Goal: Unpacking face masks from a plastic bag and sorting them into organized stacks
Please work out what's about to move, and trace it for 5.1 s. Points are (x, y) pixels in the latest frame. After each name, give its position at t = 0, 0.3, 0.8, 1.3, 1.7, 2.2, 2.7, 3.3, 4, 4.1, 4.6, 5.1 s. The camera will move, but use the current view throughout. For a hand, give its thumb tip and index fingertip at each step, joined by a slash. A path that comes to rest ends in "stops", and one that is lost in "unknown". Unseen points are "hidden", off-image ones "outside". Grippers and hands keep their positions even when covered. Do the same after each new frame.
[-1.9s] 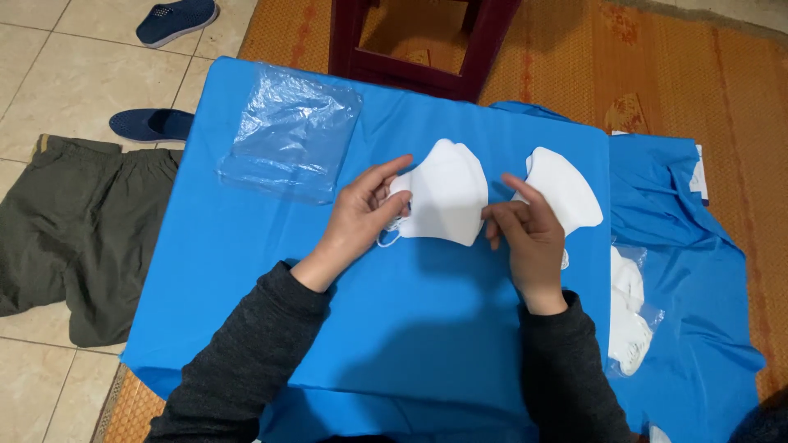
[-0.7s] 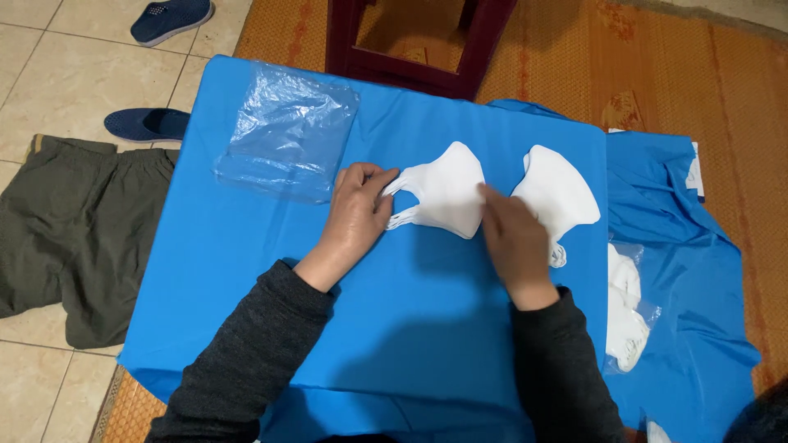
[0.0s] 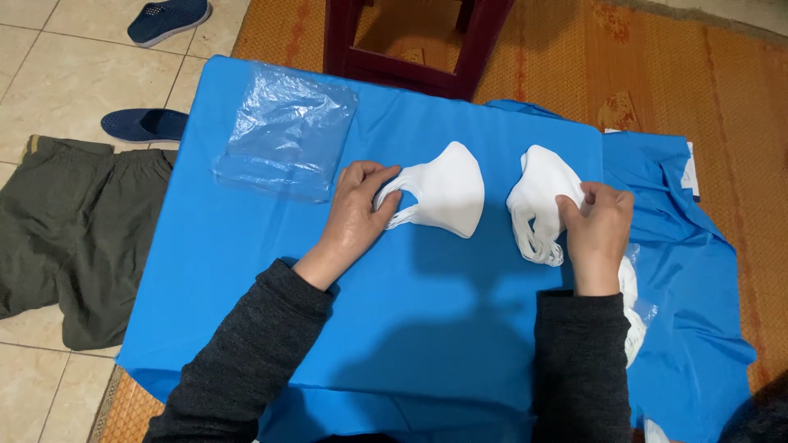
white face mask: (547, 190) (548, 187) (553, 181) (473, 185) (450, 184) (444, 188) stops
left hand: (396, 193)/(399, 171) (397, 195)/(401, 171) (402, 195)/(401, 167) (420, 211)/(413, 154) (391, 185)/(399, 158) (390, 199)/(397, 174) (395, 192)/(393, 167) stops
right hand: (560, 202)/(584, 191) (565, 201)/(587, 187) (587, 191)/(587, 188) (501, 206)/(507, 178) (484, 205)/(488, 175) (474, 203)/(469, 182) (544, 189)/(552, 168) (557, 204)/(590, 185) (561, 205)/(592, 176) (569, 202)/(588, 176) (573, 199)/(585, 172) (574, 197)/(583, 185)

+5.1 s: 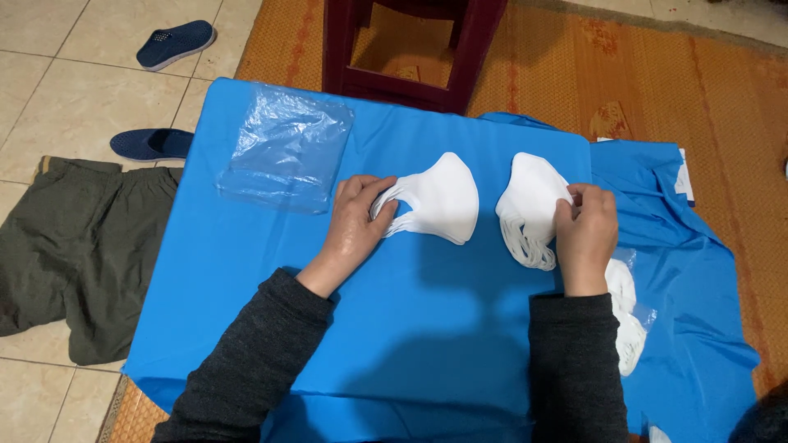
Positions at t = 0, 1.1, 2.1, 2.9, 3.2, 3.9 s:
white face mask: (536, 194) (466, 189) (437, 197) stops
left hand: (391, 202)/(394, 180) (409, 210)/(404, 168) (387, 208)/(391, 187) (386, 195)/(390, 168) (389, 198)/(393, 173) (392, 201)/(398, 180)
right hand: (566, 203)/(574, 191) (502, 210)/(509, 187) (472, 212)/(463, 192) (561, 204)/(591, 178) (558, 206)/(581, 188) (550, 209)/(572, 194)

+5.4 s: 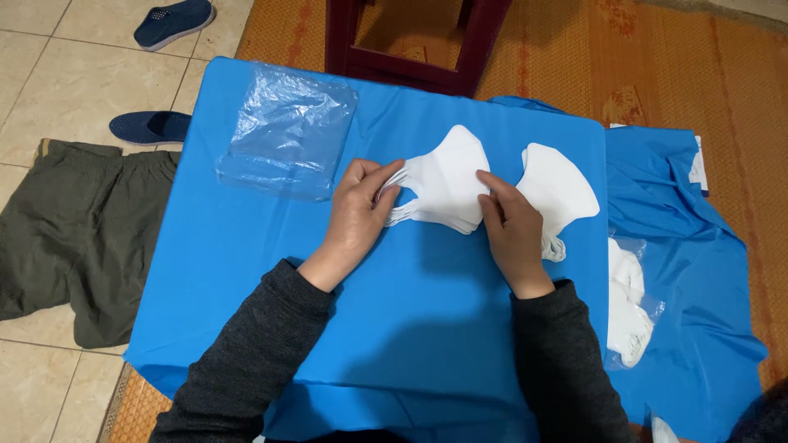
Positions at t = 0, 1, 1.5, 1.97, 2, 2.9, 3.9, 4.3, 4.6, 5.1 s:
white face mask: (557, 186) (557, 186) (557, 186) (557, 186) (557, 186) (548, 186) (463, 174) (448, 179) stops
right hand: (484, 196)/(479, 169) (565, 192)/(583, 164) (564, 198)/(589, 177) (563, 202)/(591, 186) (563, 202)/(589, 188) (562, 202)/(576, 202) (494, 200)/(488, 178) (480, 200)/(472, 176) (482, 205)/(468, 190) (587, 193)/(604, 175)

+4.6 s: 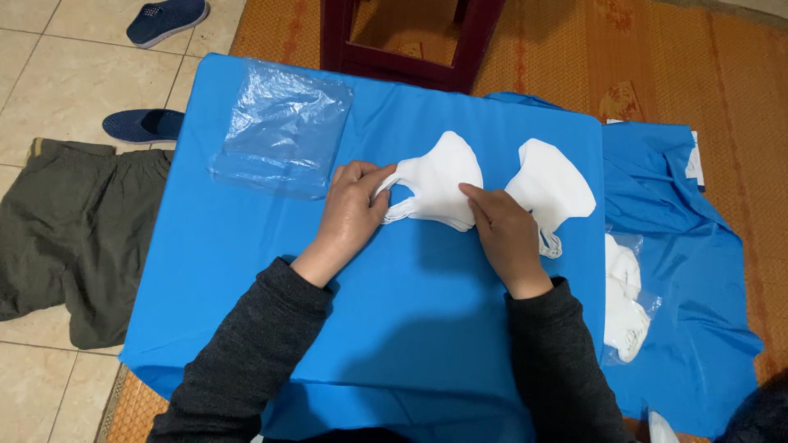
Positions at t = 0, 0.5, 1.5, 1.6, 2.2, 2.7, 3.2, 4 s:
white face mask: (552, 183) (552, 183) (542, 183) (540, 178) (466, 171) (451, 174) (444, 179) (444, 180)
left hand: (380, 193)/(393, 170) (396, 190)/(395, 164) (397, 191)/(396, 161) (400, 191)/(394, 155) (409, 196)/(401, 150) (391, 187)/(394, 157) (381, 191)/(394, 167) (393, 187)/(393, 162)
right hand: (477, 202)/(463, 187) (583, 189)/(599, 172) (580, 190)/(587, 187) (582, 185)/(586, 184) (504, 197)/(518, 163) (485, 194)/(479, 168) (480, 200)/(466, 183) (565, 196)/(589, 174)

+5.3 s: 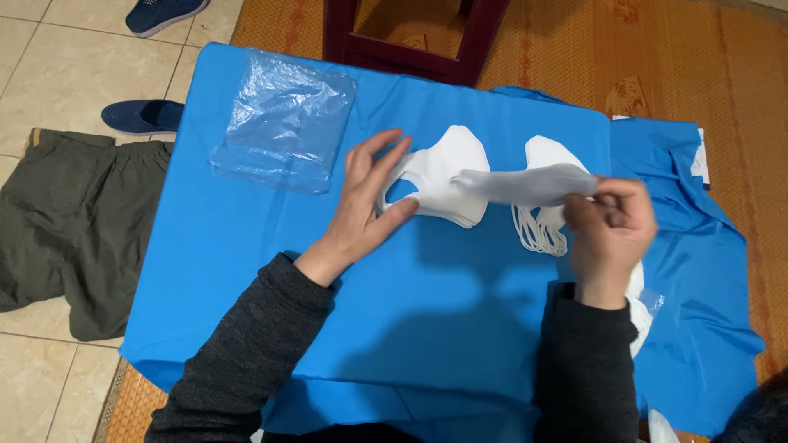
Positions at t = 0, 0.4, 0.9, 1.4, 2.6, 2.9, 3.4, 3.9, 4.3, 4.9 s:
white face mask: (537, 185) (470, 167) (456, 171) (447, 174) (451, 174) (451, 174) (451, 174) hidden hidden hidden
white face mask: (550, 158) (550, 158) (550, 158) (550, 158) (553, 178) (552, 176) (499, 199) (468, 167) (455, 172) (449, 174)
left hand: (414, 201)/(409, 141) (406, 182)/(403, 139) (395, 180)/(400, 152) (388, 185)/(399, 161) (398, 180)/(396, 152) (398, 181)/(394, 152) (438, 262)/(434, 156) (393, 175)/(393, 138) (389, 183)/(397, 155) (383, 184)/(395, 160)
right hand: (571, 198)/(594, 191) (500, 192)/(518, 159) (491, 188)/(495, 162) (483, 192)/(474, 171) (570, 192)/(595, 176) (592, 184)/(595, 183) (535, 200)/(552, 196) (499, 188)/(517, 154) (487, 188)/(489, 164) (484, 193)/(472, 175)

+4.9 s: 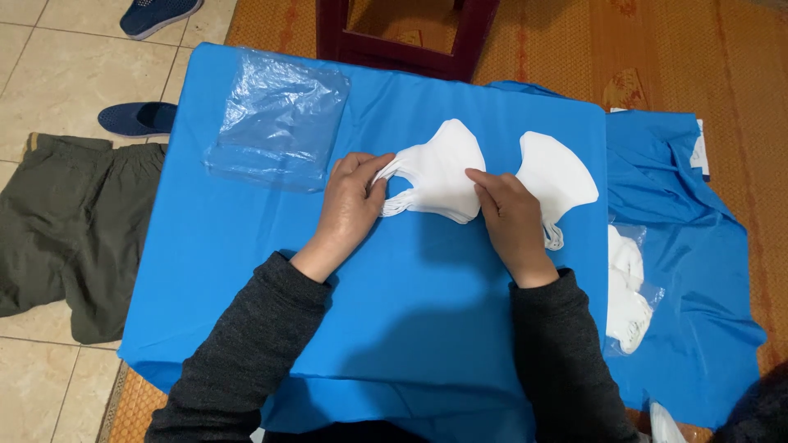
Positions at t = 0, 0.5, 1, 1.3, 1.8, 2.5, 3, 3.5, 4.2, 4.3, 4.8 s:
white face mask: (555, 175) (555, 175) (555, 175) (547, 178) (553, 175) (506, 193) (473, 174) (450, 169) stops
left hand: (380, 182)/(391, 157) (392, 180)/(390, 150) (390, 179)/(392, 151) (389, 179)/(392, 152) (391, 182)/(392, 154) (409, 199)/(403, 141) (403, 191)/(404, 145) (386, 175)/(388, 145) (388, 181)/(391, 157) (389, 179)/(390, 153) (390, 178)/(388, 151)
right hand: (481, 188)/(469, 171) (563, 186)/(590, 161) (560, 187)/(587, 177) (559, 188)/(580, 186) (566, 189)/(595, 165) (543, 189)/(544, 178) (507, 191)/(524, 150) (484, 188)/(481, 161) (495, 185)/(487, 168) (530, 175)/(527, 160) (567, 192)/(592, 157)

